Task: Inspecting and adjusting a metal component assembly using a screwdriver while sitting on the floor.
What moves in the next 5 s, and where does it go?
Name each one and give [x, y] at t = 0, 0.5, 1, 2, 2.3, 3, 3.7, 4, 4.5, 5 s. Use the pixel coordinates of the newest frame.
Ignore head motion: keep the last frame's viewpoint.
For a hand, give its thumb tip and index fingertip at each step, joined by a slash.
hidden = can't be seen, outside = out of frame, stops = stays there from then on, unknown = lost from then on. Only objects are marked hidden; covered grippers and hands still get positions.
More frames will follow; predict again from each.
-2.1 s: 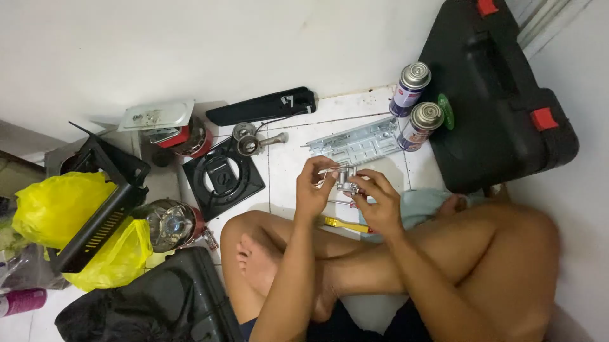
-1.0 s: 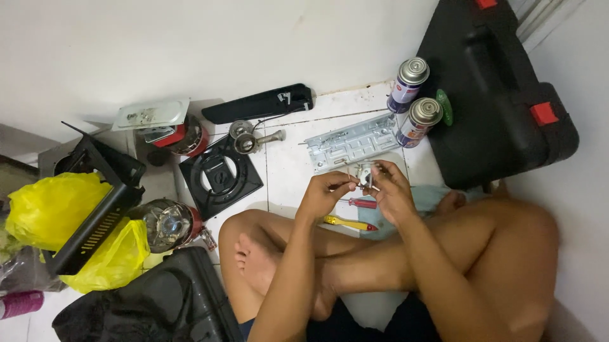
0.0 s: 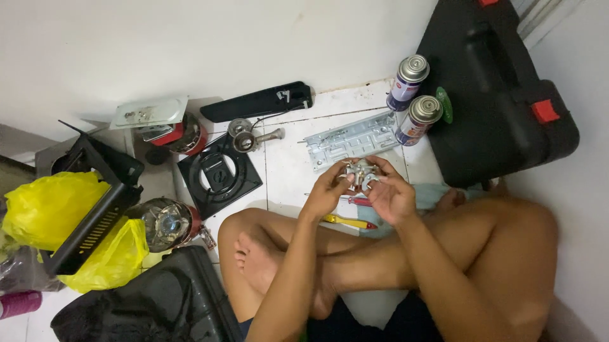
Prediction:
silver gas valve assembly with brass stem: [361, 175] [365, 175] [369, 178] [344, 160] [344, 162] [346, 166] [343, 162] [336, 166] stops
left hand: [351, 177]/[353, 162] [345, 170]/[351, 162] [364, 189]/[362, 162] [342, 172]/[331, 152] [347, 176]/[327, 150] [342, 176]/[334, 158] [346, 177]/[334, 158] [344, 179]/[330, 150] [341, 176]/[323, 159] [343, 175]/[326, 157]
right hand: [380, 178]/[368, 153] [382, 169]/[365, 154] [389, 165]/[378, 165] [398, 162]/[362, 156] [380, 167]/[360, 158] [361, 180]/[361, 167] [358, 181]/[360, 166] [359, 181]/[366, 156] [355, 184]/[354, 169] [348, 189]/[348, 177]

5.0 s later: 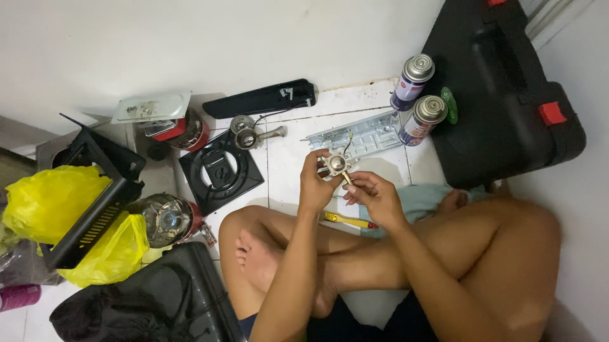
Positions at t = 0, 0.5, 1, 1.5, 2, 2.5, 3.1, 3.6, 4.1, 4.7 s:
silver gas valve assembly with brass stem: [337, 164] [349, 166] [347, 168] [349, 167] [351, 170] [355, 182] [357, 181] [358, 181] [357, 180] [374, 178]
long stamped metal mounting plate: [356, 137] [356, 137] [356, 137] [356, 137] [356, 137] [366, 141] [363, 140] [356, 142] [343, 139] [345, 146]
left hand: [345, 174]/[329, 155] [343, 178]/[340, 156] [325, 164]/[327, 155] [331, 166]/[331, 160] [303, 166]/[302, 160] [316, 151]/[310, 138] [313, 155]/[311, 149] [311, 156]/[310, 153] [299, 150]/[304, 150] [298, 149]/[301, 147]
right hand: [350, 188]/[350, 176] [363, 179]/[359, 176] [363, 179]/[359, 172] [374, 175]/[367, 172] [372, 175]/[367, 174] [374, 181]/[368, 180] [370, 180]/[366, 182] [357, 192]/[369, 174] [351, 189]/[365, 176] [361, 187]/[381, 179]

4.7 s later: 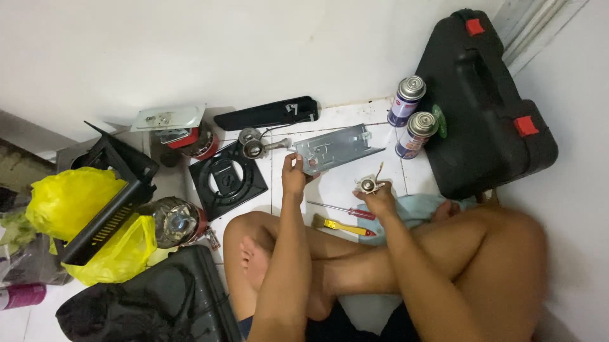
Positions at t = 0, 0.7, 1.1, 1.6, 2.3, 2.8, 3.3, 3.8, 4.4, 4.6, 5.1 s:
silver gas valve assembly with brass stem: [368, 185] [377, 182] [364, 184] [350, 188] [346, 179] [342, 178] stops
long stamped metal mounting plate: [337, 148] [331, 162] [336, 162] [353, 165] [361, 165] stops
left hand: [297, 155]/[300, 154] [295, 162]/[299, 166] [300, 159]/[303, 164] [320, 161]/[321, 163] [327, 164]/[334, 167] [326, 161]/[334, 165] [322, 160]/[331, 166] [322, 159]/[329, 165] [322, 158]/[325, 165] [321, 158]/[326, 165] [314, 158]/[329, 166]
right hand: [356, 193]/[376, 187] [369, 181]/[389, 179] [355, 192]/[378, 174] [356, 180]/[359, 173] [352, 173]/[358, 170] [336, 184]/[350, 175] [356, 177]/[351, 168] [350, 184]/[347, 172] [341, 190]/[344, 169] stops

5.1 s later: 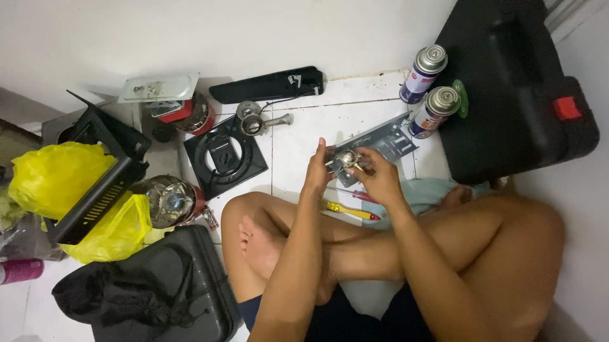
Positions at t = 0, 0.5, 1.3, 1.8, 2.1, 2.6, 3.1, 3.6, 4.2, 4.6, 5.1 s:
silver gas valve assembly with brass stem: [348, 160] [353, 155] [348, 158] [345, 161] [343, 160] [341, 161] [341, 160] [337, 165] [335, 166] [335, 167] [339, 169]
long stamped metal mounting plate: [374, 145] [374, 144] [373, 144] [375, 144] [375, 145] [375, 144] [374, 144] [372, 154] [389, 159] [389, 166] [391, 171]
left hand: [321, 138]/[336, 146] [326, 148]/[337, 146] [341, 151]/[333, 143] [344, 151]/[330, 147] [342, 151]/[331, 150] [339, 146]/[335, 152] [339, 144]/[335, 151] [338, 151]/[331, 150] [336, 157]/[341, 144] stops
right hand: [349, 173]/[357, 152] [355, 167]/[366, 143] [351, 172]/[368, 146] [363, 163]/[367, 149] [356, 169]/[358, 159] [355, 174]/[355, 172] [355, 175]/[355, 172] [351, 183]/[349, 179] [355, 181]/[348, 171] [354, 181]/[352, 167] [353, 184]/[346, 177]

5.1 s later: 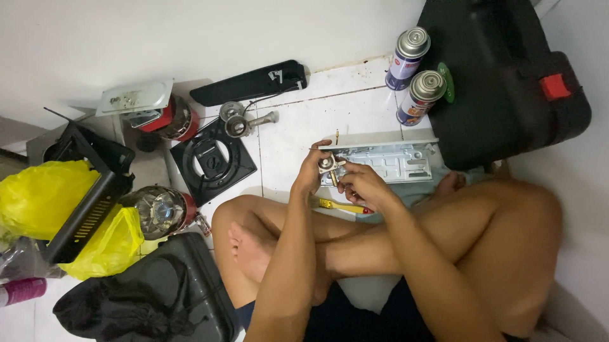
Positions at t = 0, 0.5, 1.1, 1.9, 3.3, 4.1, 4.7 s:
long stamped metal mounting plate: [381, 162] [361, 141] [358, 139] [359, 142] [361, 141] [359, 140] [356, 141]
left hand: [325, 154]/[328, 142] [317, 149]/[318, 149] [318, 144]/[319, 148] [322, 145]/[321, 148] [326, 146]/[319, 148] [327, 146]/[314, 150] [325, 146]/[315, 154]
right hand: [342, 179]/[334, 172] [334, 172]/[334, 168] [339, 167]/[333, 161] [337, 173]/[334, 165] [343, 175]/[336, 169] [336, 185]/[333, 152] [334, 180]/[325, 153]

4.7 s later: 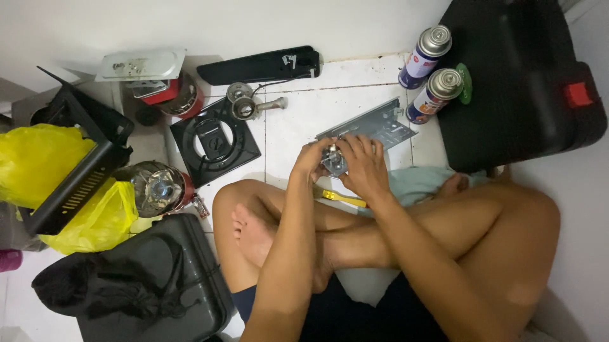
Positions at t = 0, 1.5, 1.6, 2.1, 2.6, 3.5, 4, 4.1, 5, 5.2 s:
silver gas valve assembly with brass stem: [332, 152] [329, 152] [330, 153] [329, 154] [329, 153] [357, 119] [358, 101] [357, 100] [354, 108] [355, 110]
long stamped metal mounting plate: [368, 133] [367, 134] [367, 134] [366, 135] [367, 136] [356, 129] [362, 153] [361, 152] [359, 156] [359, 158]
left hand: [337, 135]/[323, 143] [331, 130]/[325, 142] [332, 129]/[325, 141] [332, 129]/[326, 142] [330, 133]/[327, 141] [354, 149]/[342, 114] [358, 130]/[350, 104] [357, 129]/[350, 106] [354, 129]/[348, 111] [356, 133]/[350, 114]
right hand: [342, 171]/[336, 143] [340, 174]/[331, 143] [340, 172]/[331, 143] [340, 175]/[331, 145] [344, 175]/[333, 143] [353, 143]/[362, 103] [364, 121]/[364, 110] [377, 106]/[367, 105] [394, 102]/[362, 109] [388, 105]/[364, 109]

